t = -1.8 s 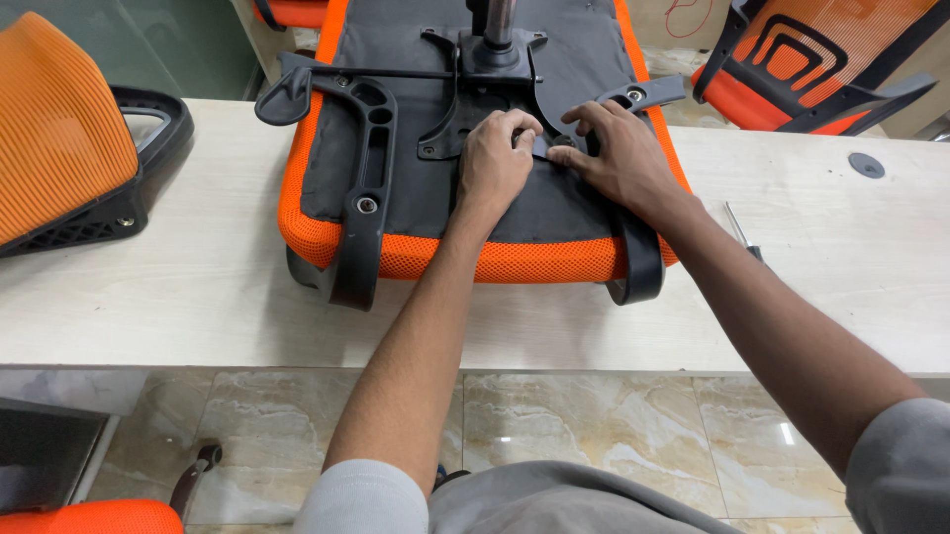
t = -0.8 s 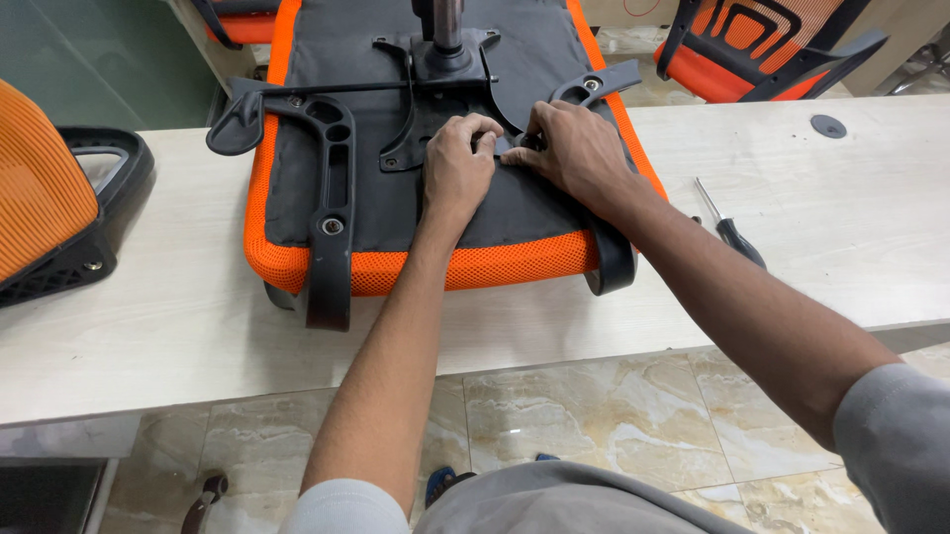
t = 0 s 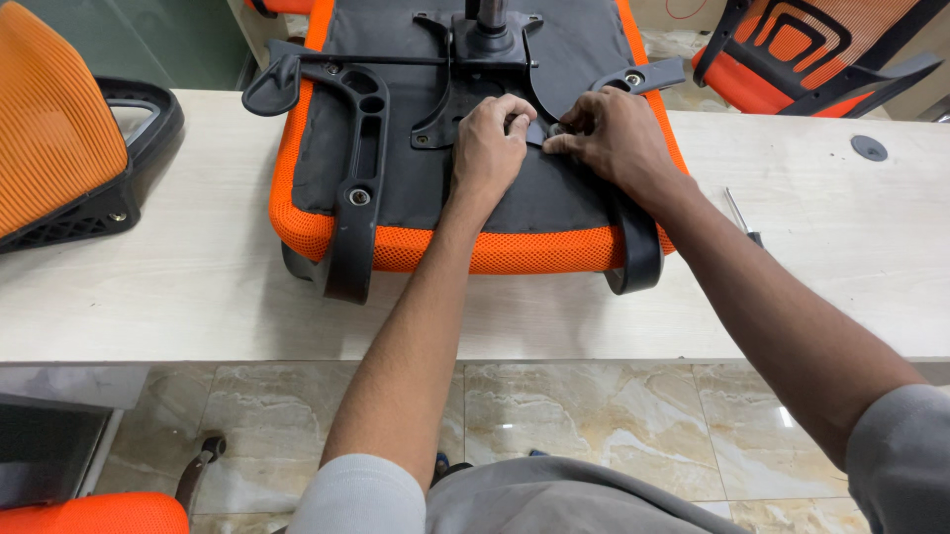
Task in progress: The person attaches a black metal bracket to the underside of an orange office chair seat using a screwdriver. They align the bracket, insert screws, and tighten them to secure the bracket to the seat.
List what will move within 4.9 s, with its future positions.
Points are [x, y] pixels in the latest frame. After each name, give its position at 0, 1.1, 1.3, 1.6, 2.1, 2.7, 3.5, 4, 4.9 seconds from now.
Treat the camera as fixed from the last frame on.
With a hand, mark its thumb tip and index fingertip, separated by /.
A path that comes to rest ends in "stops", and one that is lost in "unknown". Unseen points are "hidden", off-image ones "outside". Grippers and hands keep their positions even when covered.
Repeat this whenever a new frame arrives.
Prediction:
right hand: [551, 154]/[572, 125] [544, 151]/[569, 119] [567, 133]/[571, 125] [559, 133]/[582, 132] [564, 136]/[554, 122] [576, 127]/[568, 119] [545, 122]/[582, 136] [550, 149]/[561, 127] [550, 130]/[566, 119]

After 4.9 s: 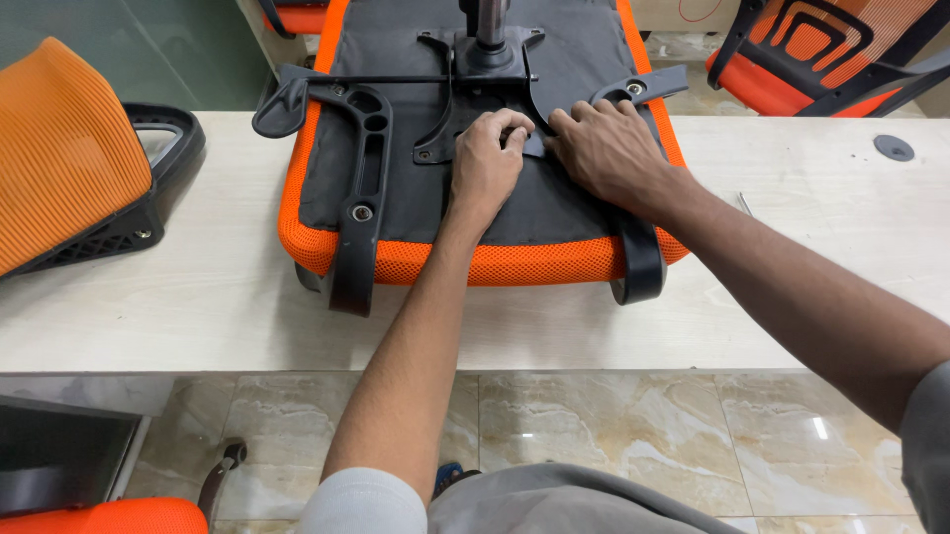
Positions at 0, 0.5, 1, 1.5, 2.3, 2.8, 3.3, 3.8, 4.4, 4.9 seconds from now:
right hand: [548, 142]/[565, 130] [541, 140]/[577, 129] [567, 143]/[572, 132] [557, 144]/[567, 131] [536, 139]/[588, 155] [570, 146]/[572, 134] [557, 137]/[569, 138] [560, 148]/[568, 133] [545, 146]/[576, 134] [574, 147]/[571, 141]

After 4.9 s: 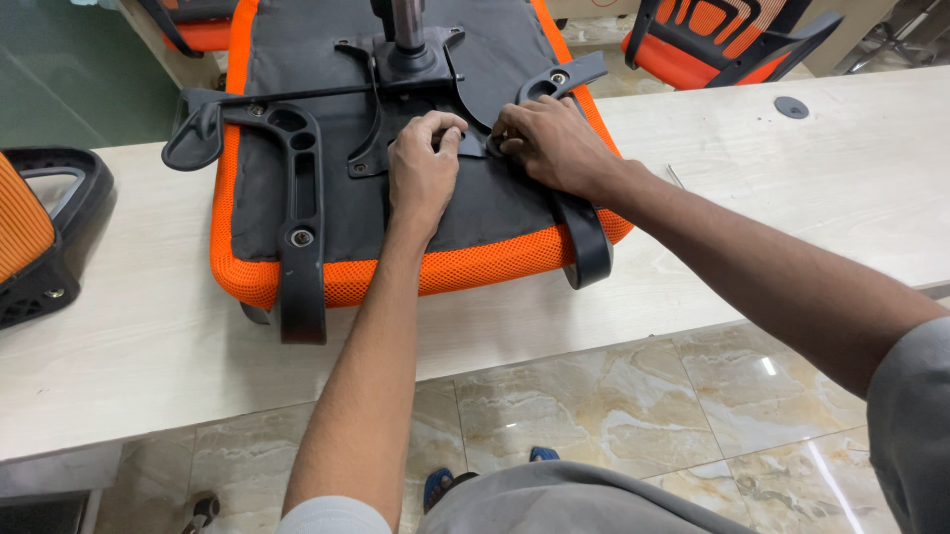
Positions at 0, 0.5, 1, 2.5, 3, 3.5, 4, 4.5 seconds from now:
right hand: [507, 147]/[503, 141] [491, 141]/[492, 122] [475, 145]/[509, 145] [471, 141]/[515, 148] [499, 144]/[494, 131] [487, 142]/[507, 137] [470, 147]/[511, 138] [495, 148]/[501, 131]

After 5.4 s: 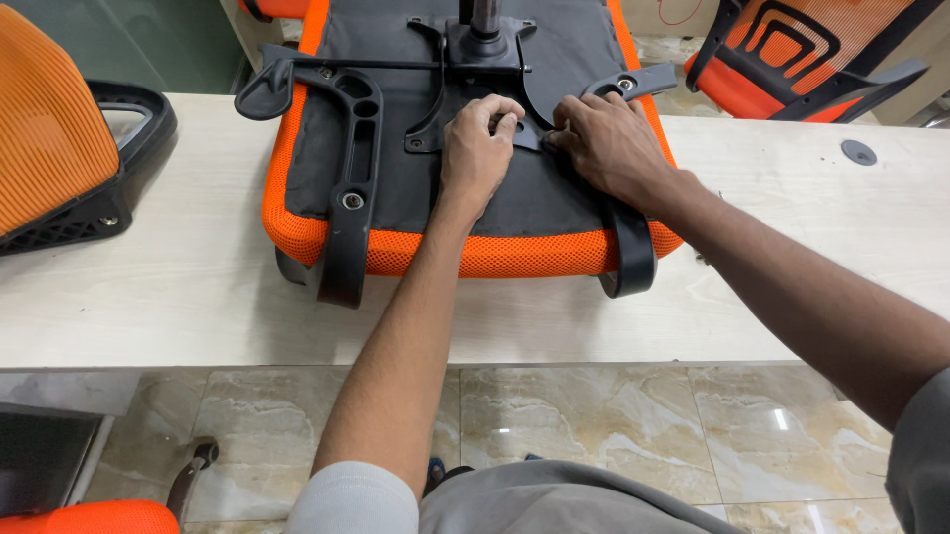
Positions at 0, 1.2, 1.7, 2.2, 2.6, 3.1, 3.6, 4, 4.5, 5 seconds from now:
right hand: [552, 136]/[560, 123] [556, 137]/[548, 114] [551, 135]/[571, 133] [551, 138]/[573, 121] [551, 137]/[579, 139] [545, 131]/[584, 148] [556, 137]/[563, 130] [550, 134]/[569, 142] [552, 138]/[558, 126] [550, 137]/[562, 130]

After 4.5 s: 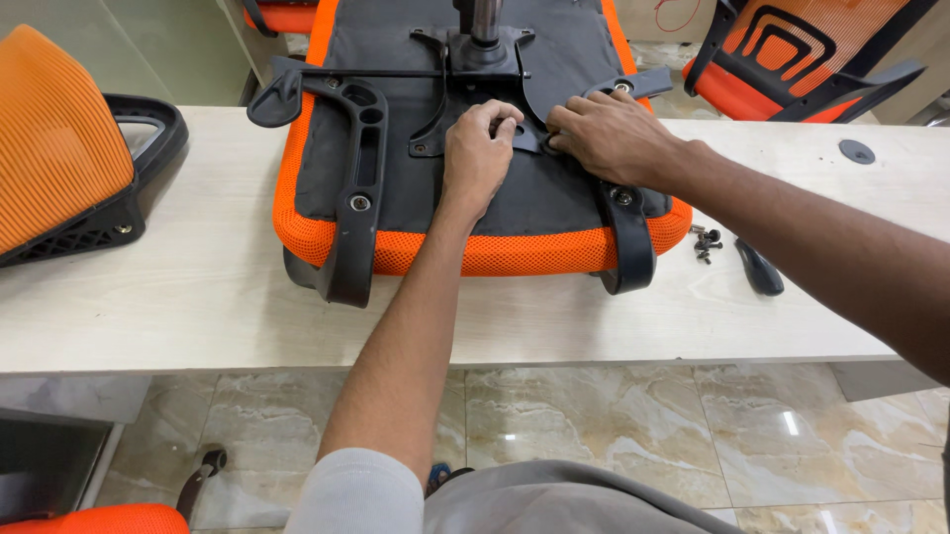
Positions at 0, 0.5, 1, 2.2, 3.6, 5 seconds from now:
right hand: [552, 142]/[558, 130] [551, 141]/[563, 134] [536, 141]/[574, 143] [539, 137]/[570, 137] [543, 144]/[579, 143] [565, 144]/[569, 134]

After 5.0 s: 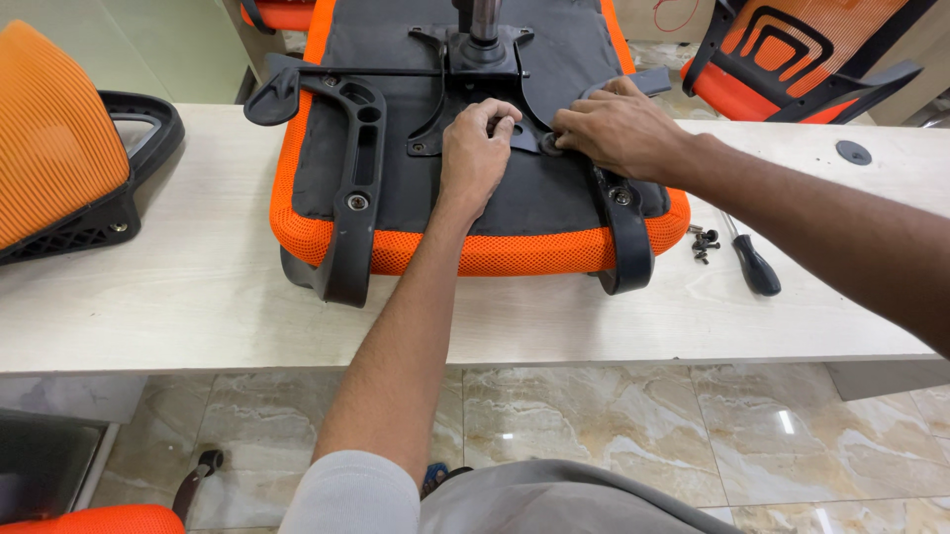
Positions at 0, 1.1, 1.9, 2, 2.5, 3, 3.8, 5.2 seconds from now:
right hand: [561, 145]/[565, 135] [542, 143]/[566, 136] [546, 149]/[559, 138] [549, 147]/[563, 142] [542, 143]/[555, 133] [558, 163]/[547, 128] [559, 150]/[551, 134] [576, 136]/[556, 132]

